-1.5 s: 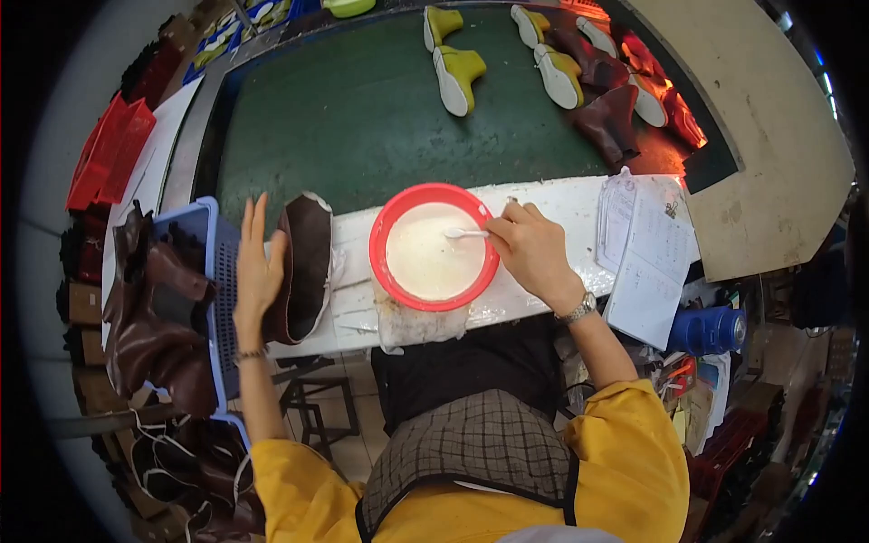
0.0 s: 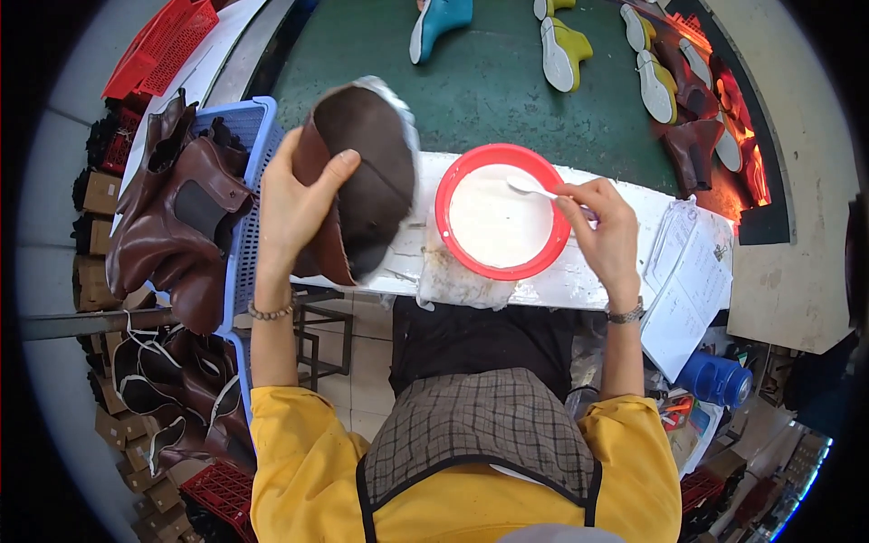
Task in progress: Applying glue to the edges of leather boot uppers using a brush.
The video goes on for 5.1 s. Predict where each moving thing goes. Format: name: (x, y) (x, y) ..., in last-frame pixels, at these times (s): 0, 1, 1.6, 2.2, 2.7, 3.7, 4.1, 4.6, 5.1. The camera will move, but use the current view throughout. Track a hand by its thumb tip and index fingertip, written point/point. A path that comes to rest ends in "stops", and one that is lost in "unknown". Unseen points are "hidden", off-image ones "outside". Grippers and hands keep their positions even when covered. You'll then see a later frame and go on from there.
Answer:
white toothbrush glue brush: (546, 194) (513, 205) (546, 200) (523, 225) (554, 206) (518, 189) (514, 183) (504, 180) (567, 199)
brown leather boot upper: (356, 183) (389, 175) (426, 188) (422, 128) (389, 146) (422, 261) (450, 272) (458, 273) (401, 204)
left hand: (351, 156)/(330, 133) (363, 248)/(334, 189) (401, 264)/(364, 200) (415, 194)/(351, 157) (379, 222)/(300, 148) (317, 279)/(309, 219) (357, 315)/(390, 221) (352, 316)/(382, 227) (329, 253)/(365, 193)
right hand: (560, 207)/(561, 196) (531, 211)/(532, 202) (561, 209)/(564, 203) (535, 233)/(544, 215) (565, 218)/(570, 216) (533, 191)/(536, 175) (534, 186)/(535, 168) (519, 178)/(521, 157) (581, 196)/(584, 185)

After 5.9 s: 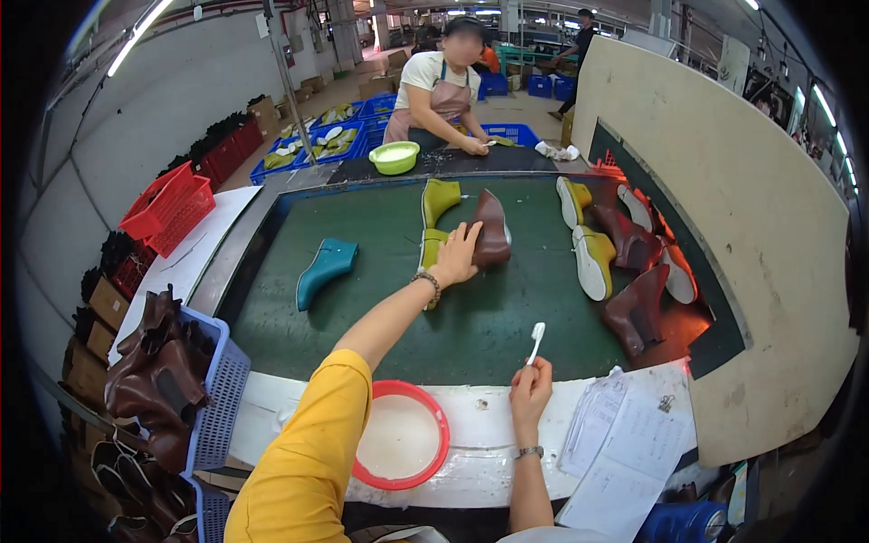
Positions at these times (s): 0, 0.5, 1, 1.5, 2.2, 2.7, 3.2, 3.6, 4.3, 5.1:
white toothbrush glue brush: (534, 350) (520, 342) (524, 336) (526, 336) (451, 392) (420, 422) (388, 436) (390, 413) (429, 423) (453, 428)
brown leather boot upper: (490, 231) (443, 277) stops
brown leather boot upper: hidden hidden hidden outside (238, 460) (313, 471) (296, 437) (313, 465) (271, 395) (268, 392)
left hand: (476, 266)/(482, 225) (363, 342)/(375, 338) (117, 494)/(96, 480) unknown
right hand: (528, 366)/(525, 364) (521, 355)/(518, 356) (526, 348)/(524, 358) (529, 354)/(523, 363) (469, 399)/(470, 391) (432, 431)/(430, 421) (401, 442)/(401, 431) (406, 422)/(403, 411) (445, 426)/(448, 416) (461, 436)/(469, 429)

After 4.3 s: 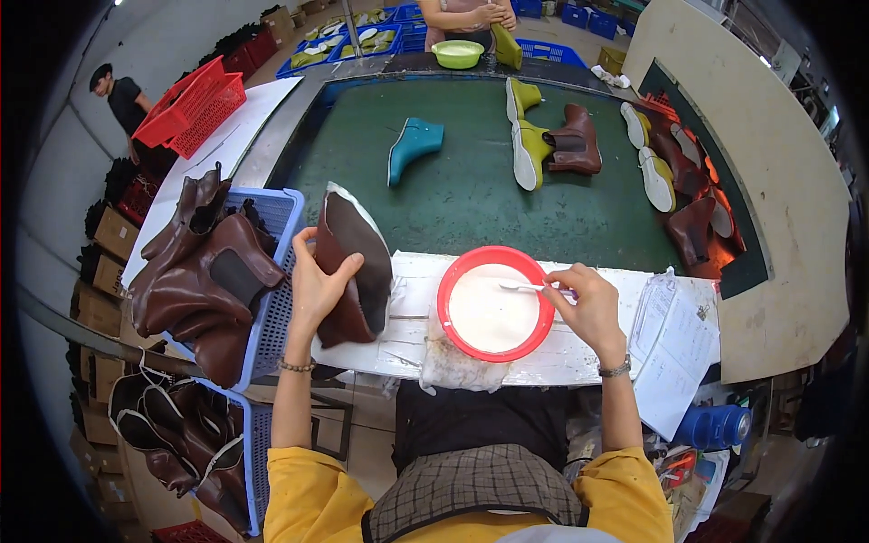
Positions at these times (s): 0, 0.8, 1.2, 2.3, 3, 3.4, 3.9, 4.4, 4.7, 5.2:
white toothbrush glue brush: (535, 288) (551, 296) (549, 274) (523, 308) (541, 294) (513, 284) (502, 285) (497, 292) (446, 289) (544, 292)
brown leather boot upper: (353, 269) (350, 266) (434, 281) (443, 244) (380, 297) (406, 347) (441, 365) (459, 370) (485, 377) (405, 327)
left hand: (363, 265)/(327, 232) (350, 313)/(318, 258) (414, 363)/(394, 313) (423, 310)/(420, 301) (331, 373)/(331, 316) (323, 379)/(332, 322) (339, 383)/(359, 333) (367, 402)/(412, 359) (377, 407)/(440, 366) (328, 388)/(384, 337)
right hand: (551, 290)/(554, 281) (559, 304)/(566, 297) (555, 284)/(558, 271) (531, 317)/(537, 298) (553, 295)/(558, 288) (529, 290)/(530, 275) (517, 286)/(514, 275) (521, 285)/(517, 272) (477, 282)/(474, 269) (551, 294)/(554, 283)

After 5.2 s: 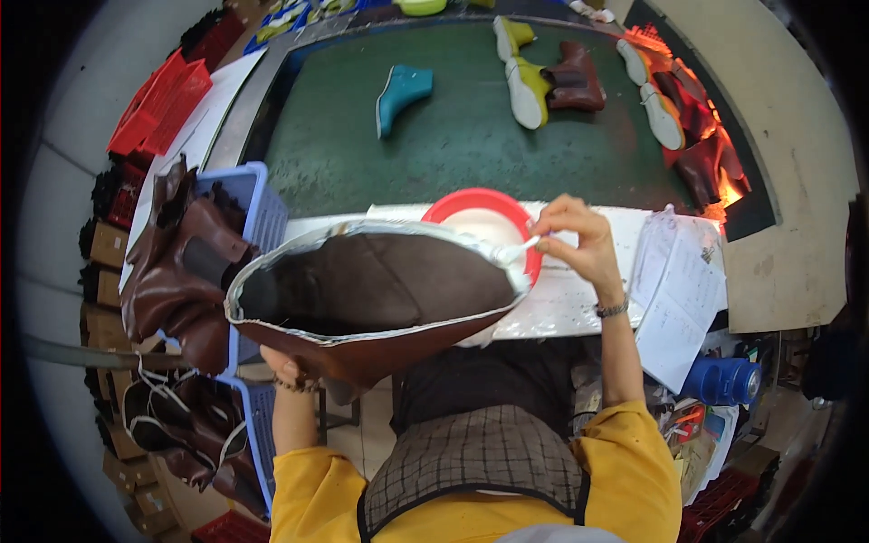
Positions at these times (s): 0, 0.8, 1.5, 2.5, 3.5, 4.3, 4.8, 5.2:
white toothbrush glue brush: (527, 244) (639, 207) (631, 198) (585, 198) (579, 209) (515, 262) (539, 258) (477, 229)
brown leather boot upper: (373, 299) (597, 145) (609, 144) stops
brown leather boot upper: (187, 261) (187, 261) (187, 261) (187, 261) (169, 283) (345, 261) (344, 248) (402, 326)
left hand: (305, 372)/(356, 311) (570, 142)/(565, 144) (378, 181)/(394, 148) (177, 292)/(168, 288) (179, 330)/(141, 330) (295, 236)/(300, 227) (335, 245)/(319, 212) (385, 304)/(385, 294)
right hand: (535, 246)/(537, 234) (639, 210)/(627, 213) (621, 200)/(608, 220) (592, 206)/(574, 226) (579, 224)/(575, 215) (528, 263)/(537, 258) (554, 266)/(559, 257) (500, 231)/(497, 216)

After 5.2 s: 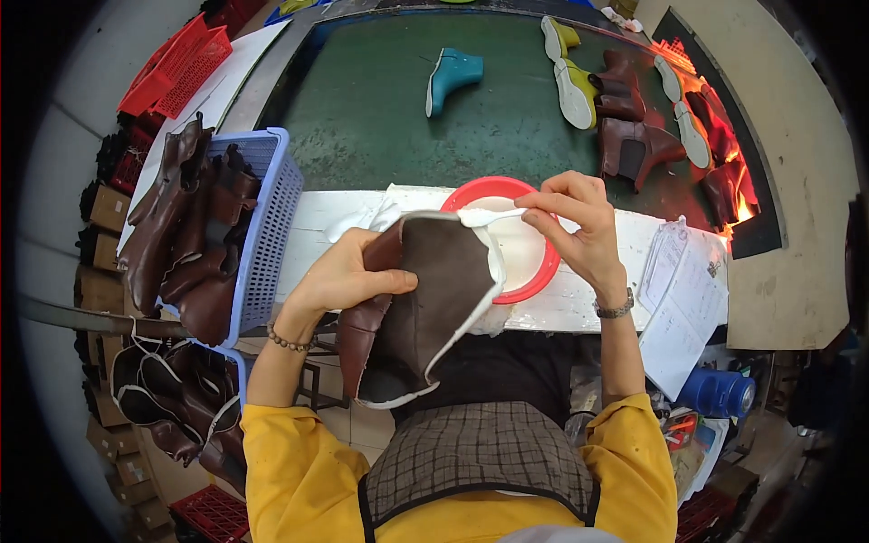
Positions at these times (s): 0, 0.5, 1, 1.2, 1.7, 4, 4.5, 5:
white toothbrush glue brush: (508, 214) (513, 238) (545, 244) (554, 238) (529, 205) (501, 248) (539, 157) (598, 178)
brown leather boot upper: (421, 305) (387, 234) (367, 233) (360, 231) (436, 244) (465, 313) (462, 280) (530, 80)
left hand: (406, 281)/(405, 272) (379, 222)/(369, 195) (367, 294)/(344, 226) (353, 285)/(339, 232) (410, 306)/(405, 271) (389, 350)/(422, 318) (389, 332)/(434, 296) (493, 100)/(507, 73)
right hand: (530, 219)/(529, 204) (534, 247)/(535, 235) (559, 247)/(564, 242) (564, 245)/(569, 241) (542, 219)/(546, 210) (523, 242)/(524, 230) (552, 167)/(546, 161) (591, 188)/(586, 190)

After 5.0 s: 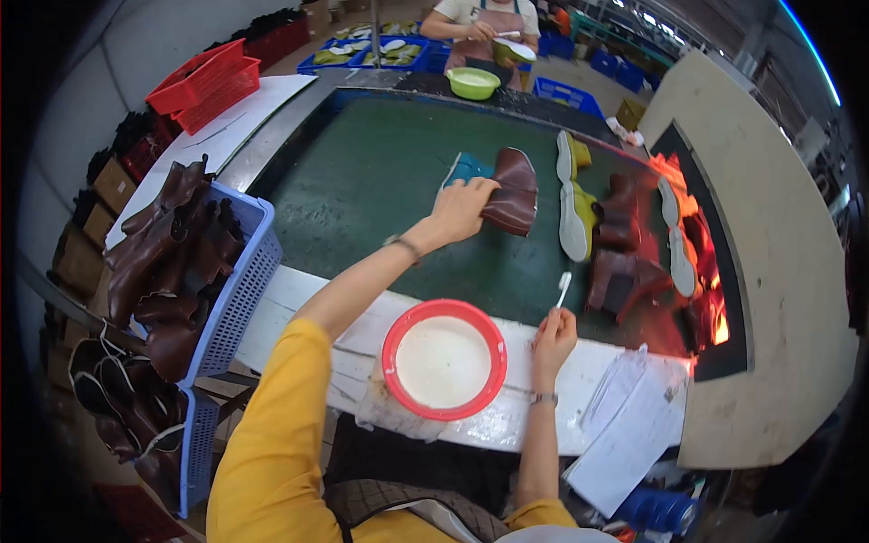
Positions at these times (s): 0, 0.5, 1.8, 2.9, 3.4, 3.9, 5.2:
white toothbrush glue brush: (561, 297) (572, 289) (492, 364) (478, 354) (494, 356) (479, 364) (476, 358)
brown leather boot upper: hidden hidden (238, 411) (325, 334) (337, 325) (340, 308) (340, 294)
left hand: (469, 210)/(487, 185) (421, 216)/(394, 227) (230, 391)/(222, 356) (329, 307)/(326, 282) (323, 390)/(306, 320) (308, 376)/(313, 336) (307, 356)/(294, 313)
right hand: (552, 307)/(548, 308) (567, 294)/(564, 296) (503, 365)/(508, 360) (484, 366)/(490, 359) (506, 366)/(514, 362) (488, 372)/(491, 365) (489, 368)/(495, 362)

